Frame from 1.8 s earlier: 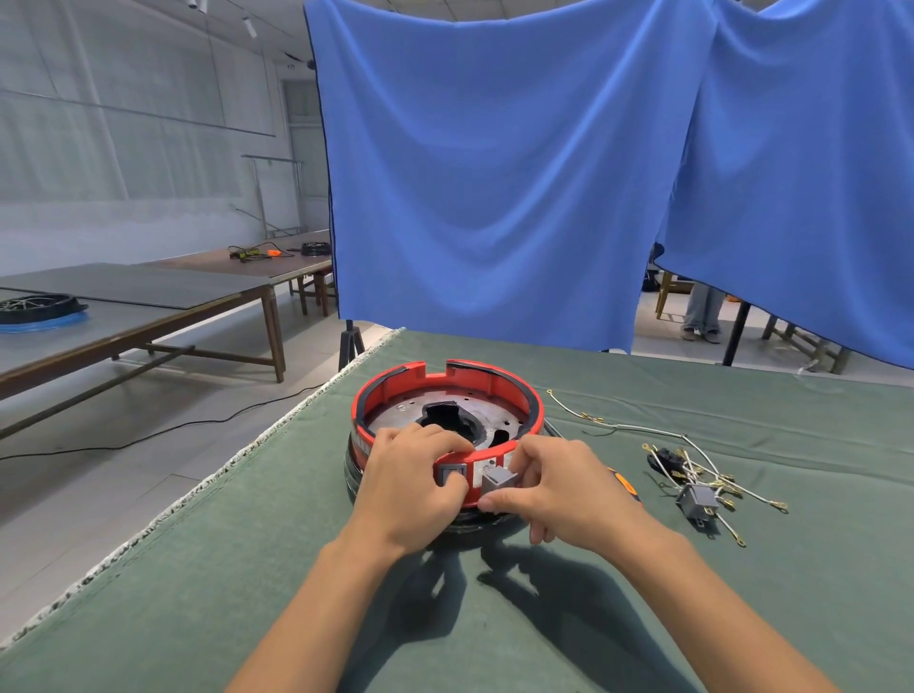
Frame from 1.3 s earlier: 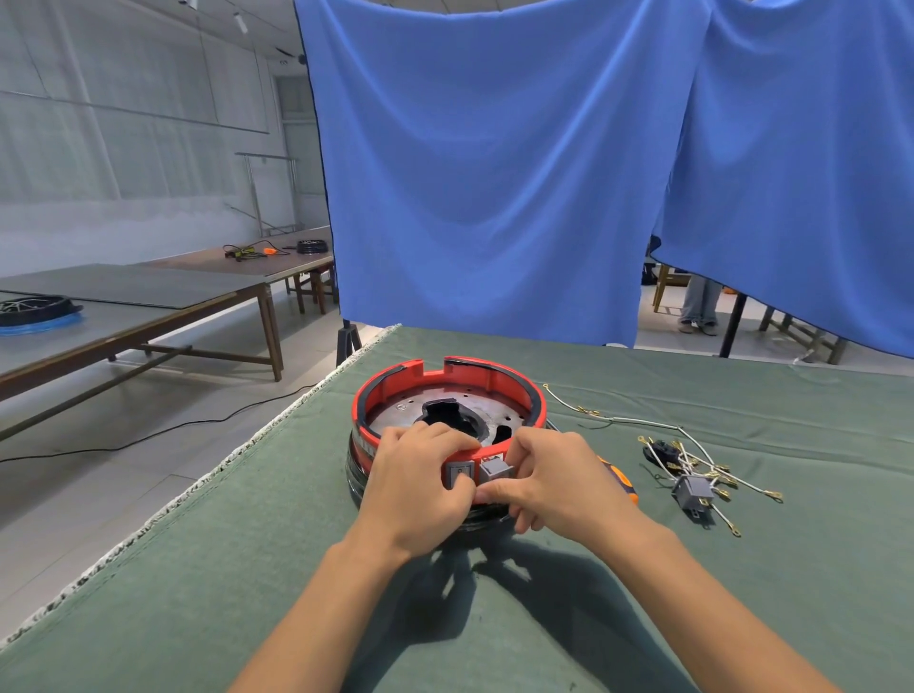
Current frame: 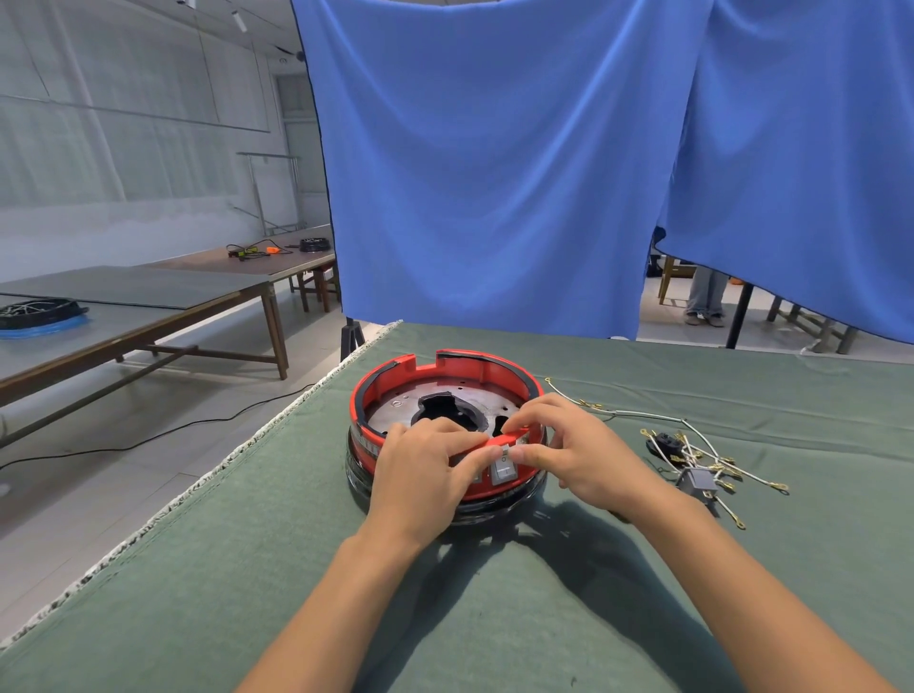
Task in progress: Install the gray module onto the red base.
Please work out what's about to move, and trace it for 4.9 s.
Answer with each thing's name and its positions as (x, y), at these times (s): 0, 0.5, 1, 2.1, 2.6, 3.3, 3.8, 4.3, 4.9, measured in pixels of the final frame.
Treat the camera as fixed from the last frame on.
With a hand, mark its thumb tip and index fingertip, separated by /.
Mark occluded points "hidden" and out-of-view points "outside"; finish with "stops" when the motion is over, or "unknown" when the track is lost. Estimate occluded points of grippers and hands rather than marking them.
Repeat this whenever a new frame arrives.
round red and black base: (446, 429) (452, 429) (450, 431) (451, 433) (480, 464) (494, 456) (492, 445) (495, 445) (489, 451)
gray switch module: (503, 467) (500, 463) (501, 463) hidden hidden hidden hidden hidden (528, 498)
gray switch module: (697, 484) (697, 484) (697, 484) (697, 484) (693, 481) (688, 476) (650, 467) (651, 479) (613, 482)
left hand: (502, 440)/(499, 427) (491, 459)/(495, 433) (490, 474)/(492, 438) (510, 454)/(507, 444) (591, 466)/(566, 466) (585, 479)/(575, 473) (574, 466)/(554, 462) (546, 467)/(546, 460) (529, 454)/(523, 470)
right hand: (503, 449)/(499, 432) (510, 456)/(501, 436) (507, 478)/(497, 438) (509, 455)/(500, 436) (653, 455)/(641, 443) (680, 482)/(683, 452) (649, 494)/(657, 463) (640, 501)/(654, 474) (592, 495)/(606, 471)

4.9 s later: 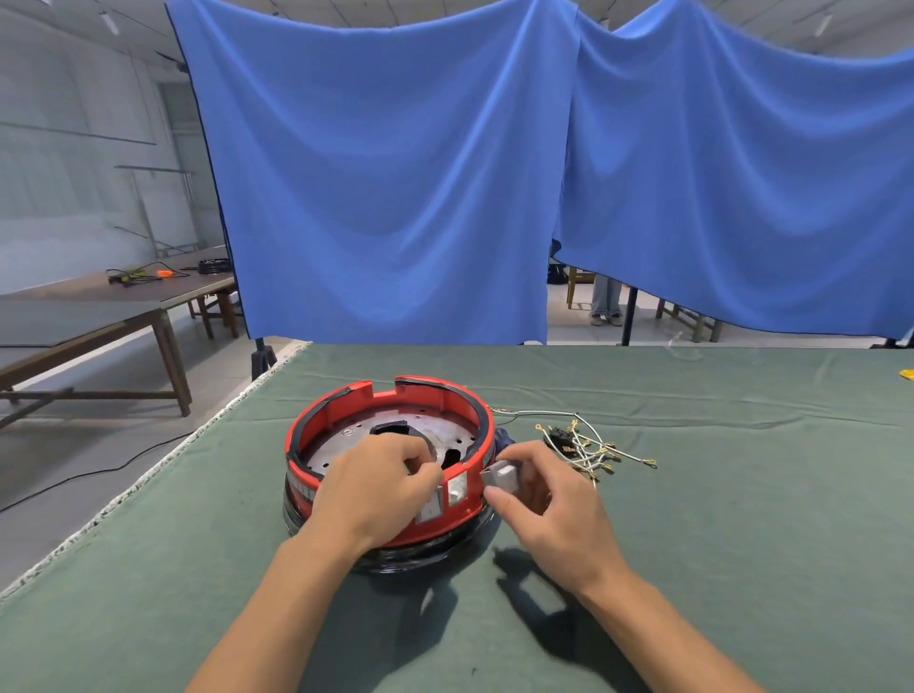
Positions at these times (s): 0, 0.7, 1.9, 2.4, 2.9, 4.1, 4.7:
gray switch module: (500, 477) (477, 490) (463, 490) (461, 488) (463, 481) (461, 492) (462, 494)
left hand: (428, 462)/(425, 478) (430, 468)/(436, 477) (415, 462)/(422, 476) (417, 463)/(422, 474) (463, 473)/(426, 471) (464, 461)/(427, 472) (456, 477)/(435, 473)
right hand: (485, 492)/(497, 468) (469, 511)/(486, 482) (446, 504)/(488, 514) (448, 497)/(476, 496) (447, 496)/(477, 497) (458, 462)/(442, 454) (464, 468)/(448, 453)

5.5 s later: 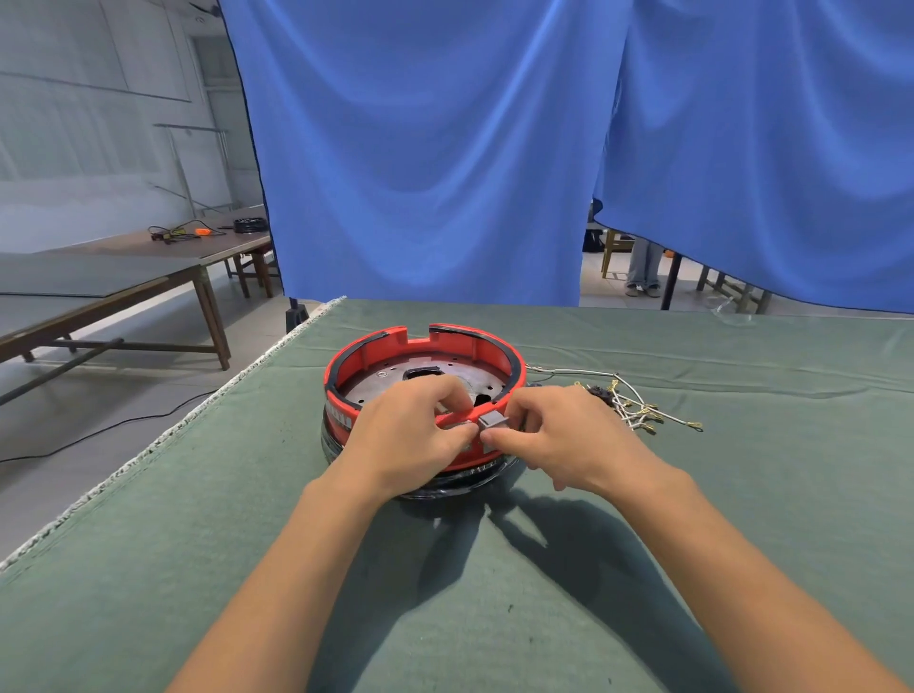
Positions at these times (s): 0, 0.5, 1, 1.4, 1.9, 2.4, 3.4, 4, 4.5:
round red and black base: (424, 406) (424, 406) (420, 406) (423, 407) (424, 406) (429, 405) (436, 410) (441, 410) (444, 438)
left hand: (475, 422)/(470, 412) (474, 424)/(467, 412) (499, 420)/(467, 417) (495, 417)/(465, 418) (492, 412)/(466, 418) (481, 430)/(469, 412) (481, 417)/(475, 410) (469, 384)/(446, 427) (426, 391)/(414, 422)
right hand: (479, 427)/(517, 436) (483, 426)/(523, 437) (484, 424)/(512, 432) (503, 413)/(499, 378) (497, 410)/(478, 396) (501, 427)/(479, 396) (494, 421)/(493, 404) (479, 415)/(486, 423) (499, 400)/(529, 437)

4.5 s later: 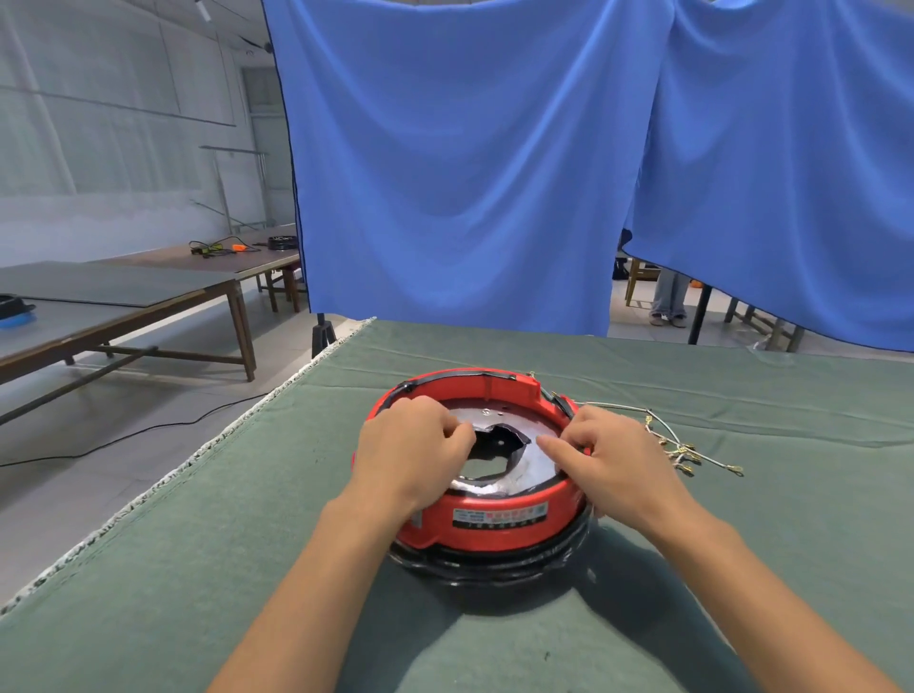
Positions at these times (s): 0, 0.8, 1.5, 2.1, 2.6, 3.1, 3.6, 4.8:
round red and black base: (478, 469) (466, 473) (464, 439) (480, 447) stops
black power socket: hidden hidden (631, 434) (618, 410) (591, 410) (603, 415) (603, 416) (591, 412)
left hand: (462, 421)/(448, 451) (507, 422)/(475, 457) (530, 443)/(509, 470) (498, 442)/(457, 459) (522, 444)/(498, 456) (512, 446)/(492, 460) stops
right hand: (534, 434)/(564, 473) (539, 440)/(574, 478) (635, 424)/(629, 414) (623, 412)/(627, 403) (597, 414)/(574, 400) (606, 407)/(575, 408) (607, 415)/(572, 401) (576, 413)/(565, 415)

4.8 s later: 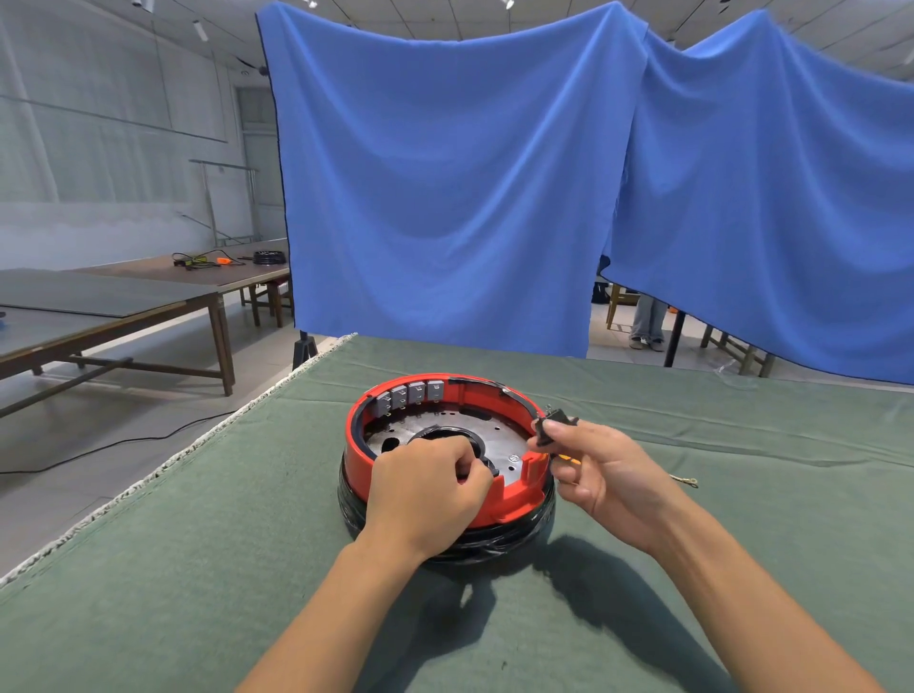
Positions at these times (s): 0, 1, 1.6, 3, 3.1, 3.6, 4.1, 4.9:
black power socket: (554, 426) (506, 447) (493, 461) (495, 467) (493, 468) (483, 467) (487, 475) (479, 475)
left hand: (480, 458)/(460, 475) (491, 447)/(492, 436) (474, 447)/(464, 482) (481, 451)/(494, 445) (483, 448)/(497, 449) (492, 463)/(502, 454) (491, 479)/(504, 460) (473, 534)/(469, 450)
right hand: (540, 427)/(531, 429) (502, 467)/(491, 430) (506, 463)/(503, 451) (508, 472)/(496, 464) (504, 472)/(497, 464) (512, 459)/(504, 464) (514, 462)/(498, 463) (487, 489)/(478, 451)

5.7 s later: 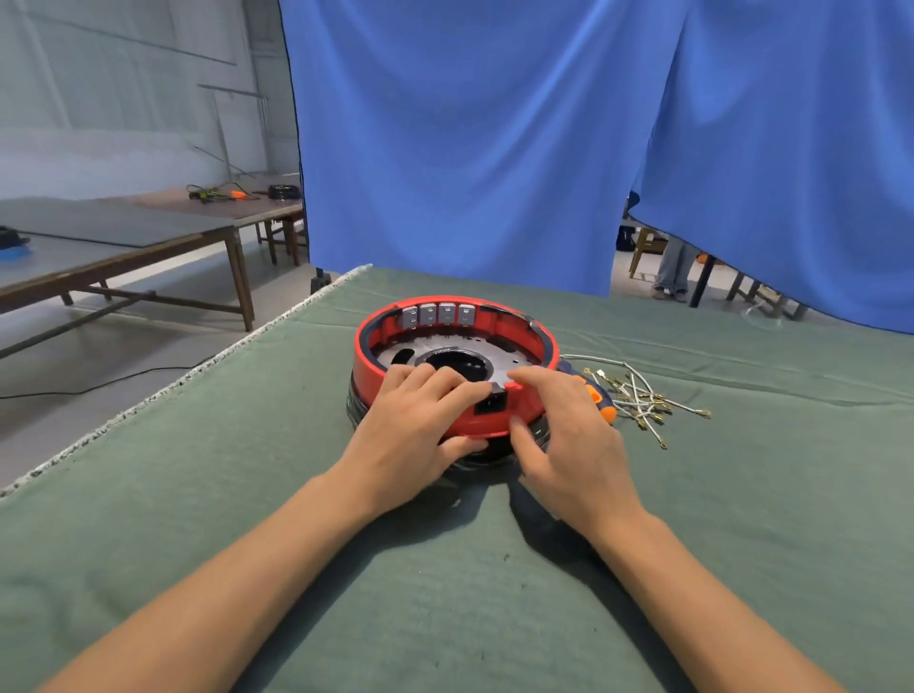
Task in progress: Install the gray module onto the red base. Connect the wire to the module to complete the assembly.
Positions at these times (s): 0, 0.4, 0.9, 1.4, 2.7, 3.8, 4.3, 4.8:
round red and black base: (456, 376) (460, 379) (465, 402) (427, 415) (516, 477) (521, 467) (528, 458) (529, 458)
black power socket: (491, 400) (477, 392) (427, 420) (359, 429) stops
white wire with brass terminals: hidden hidden hidden hidden (655, 385) (561, 363) (550, 351) (623, 332)
left hand: (481, 441)/(480, 385) (510, 374)/(487, 384) (423, 377)/(448, 384) (541, 377)/(510, 399) (507, 363)/(466, 352) (443, 352)/(456, 346) (459, 348)/(476, 353) (469, 353)/(483, 362)
right hand: (515, 418)/(507, 375) (536, 411)/(525, 373) (566, 417)/(543, 362) (581, 409)/(558, 376) (644, 382)/(638, 383) (549, 349)/(549, 353) (546, 329)/(546, 337) (626, 347)/(625, 354)

